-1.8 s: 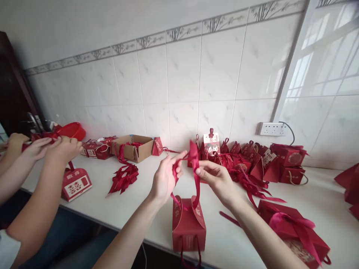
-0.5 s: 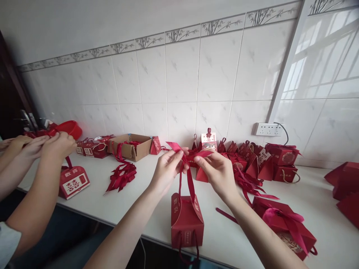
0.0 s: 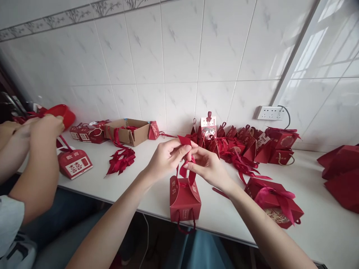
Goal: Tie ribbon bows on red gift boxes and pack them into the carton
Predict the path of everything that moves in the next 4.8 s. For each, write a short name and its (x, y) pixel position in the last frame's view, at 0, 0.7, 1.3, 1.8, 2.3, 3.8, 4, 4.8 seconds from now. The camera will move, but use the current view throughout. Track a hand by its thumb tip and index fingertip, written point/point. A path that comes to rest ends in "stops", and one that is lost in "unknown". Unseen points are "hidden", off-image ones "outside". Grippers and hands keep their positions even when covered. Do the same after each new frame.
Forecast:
crimson satin ribbon: (187, 154) (192, 157) (185, 179) (185, 189) (185, 188) (186, 186) (181, 185) (182, 183)
left hand: (191, 146)/(192, 157) (185, 157)/(192, 159) (142, 176)/(142, 179) (143, 195)/(141, 194) (170, 184)/(165, 200) (166, 190)/(162, 198) (169, 185)/(165, 193) (172, 183)/(167, 188)
right hand: (183, 164)/(187, 160) (191, 148)/(191, 151) (224, 168)/(227, 164) (231, 187)/(232, 181) (195, 182)/(202, 198) (201, 183)/(196, 187) (185, 181)/(180, 184) (184, 178)/(184, 180)

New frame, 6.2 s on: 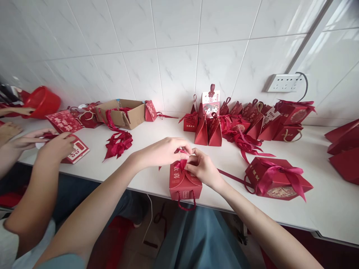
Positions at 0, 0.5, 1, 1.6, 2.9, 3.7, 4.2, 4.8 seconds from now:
small red gift box with cord handle: (185, 182) (185, 182) (185, 182) (185, 182) (185, 182) (185, 182) (185, 182) (166, 189)
crimson satin ribbon: (182, 162) (182, 164) (184, 165) (186, 166) (168, 173) (167, 173) (171, 173) (173, 173)
left hand: (186, 155)/(189, 157) (180, 163)/(181, 164) (185, 169)/(183, 172) (184, 163)/(183, 173) (155, 170)/(155, 179) (155, 173)/(156, 180) (155, 175)/(157, 180) (160, 180)/(168, 174)
right hand: (182, 166)/(185, 159) (182, 164)/(192, 161) (189, 166)/(191, 164) (191, 165)/(190, 165) (182, 167)/(180, 172) (174, 170)/(185, 179) (180, 153)/(187, 160) (161, 166)/(158, 163)

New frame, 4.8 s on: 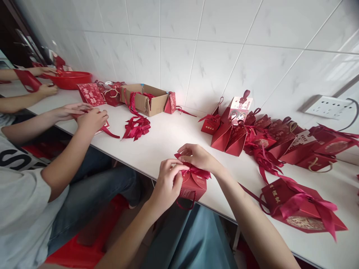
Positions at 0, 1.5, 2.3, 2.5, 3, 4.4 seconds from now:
left hand: (178, 172)/(188, 169) (180, 173)/(195, 168) (179, 173)/(195, 168) (180, 172)/(194, 167) (176, 164)/(172, 174) (172, 157)/(178, 159)
right hand: (180, 159)/(176, 155) (179, 152)/(184, 157) (194, 156)/(193, 154) (205, 149)/(206, 150) (199, 170)/(210, 187) (205, 188)/(208, 176)

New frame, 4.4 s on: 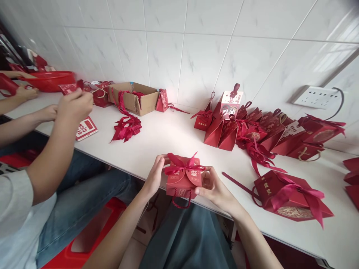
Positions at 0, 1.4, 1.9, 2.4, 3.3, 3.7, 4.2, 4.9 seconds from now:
small red gift box with cord handle: (183, 178) (193, 172) (194, 174) (192, 179) stops
crimson satin ribbon: (184, 167) (193, 163) (193, 166) (193, 166) (195, 171) (196, 170) (193, 167) (193, 168)
left hand: (162, 157)/(169, 159) (185, 173)/(176, 166) (179, 176)/(184, 177) (157, 157)/(159, 166) (195, 165)/(194, 165) (196, 166)/(194, 166) (182, 159)/(176, 168) (179, 160)/(173, 172)
right hand: (196, 187)/(199, 174) (197, 182)/(205, 153) (196, 185)/(205, 154) (220, 175)/(214, 156) (205, 181)/(211, 203) (208, 188)/(212, 207) (209, 158)/(211, 174) (206, 160)/(208, 173)

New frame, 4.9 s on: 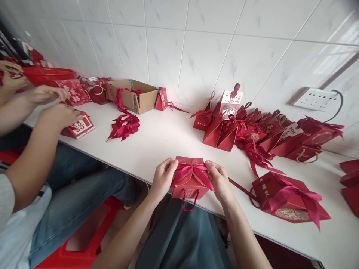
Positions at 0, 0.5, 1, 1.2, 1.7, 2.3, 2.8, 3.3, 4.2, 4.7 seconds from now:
small red gift box with cord handle: (190, 179) (190, 179) (188, 181) (195, 183) (192, 180) (171, 171) stops
crimson satin ribbon: (191, 168) (190, 168) (191, 169) (198, 171) (193, 168) (173, 161) stops
left hand: (178, 160)/(171, 172) (166, 160)/(170, 170) (176, 164)/(177, 168) (180, 170)/(182, 173) (173, 162)/(176, 165) (164, 154)/(161, 163) (163, 156)/(158, 166) unknown
right hand: (205, 160)/(207, 173) (221, 171)/(212, 169) (217, 194)/(218, 163) (195, 190)/(208, 157) (191, 186)/(207, 158) (173, 181)/(187, 150) (174, 186)/(192, 152) (175, 187)/(186, 154) stops

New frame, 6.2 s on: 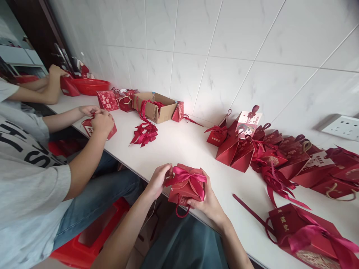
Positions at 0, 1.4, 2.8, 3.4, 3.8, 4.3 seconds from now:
small red gift box with cord handle: (187, 187) (189, 188) outside outside outside outside
crimson satin ribbon: (188, 176) (191, 180) outside outside outside outside
left hand: (174, 165)/(172, 173) (179, 167)/(176, 169) outside outside outside outside
right hand: (187, 200)/(199, 169) (188, 200)/(203, 169) outside outside outside outside

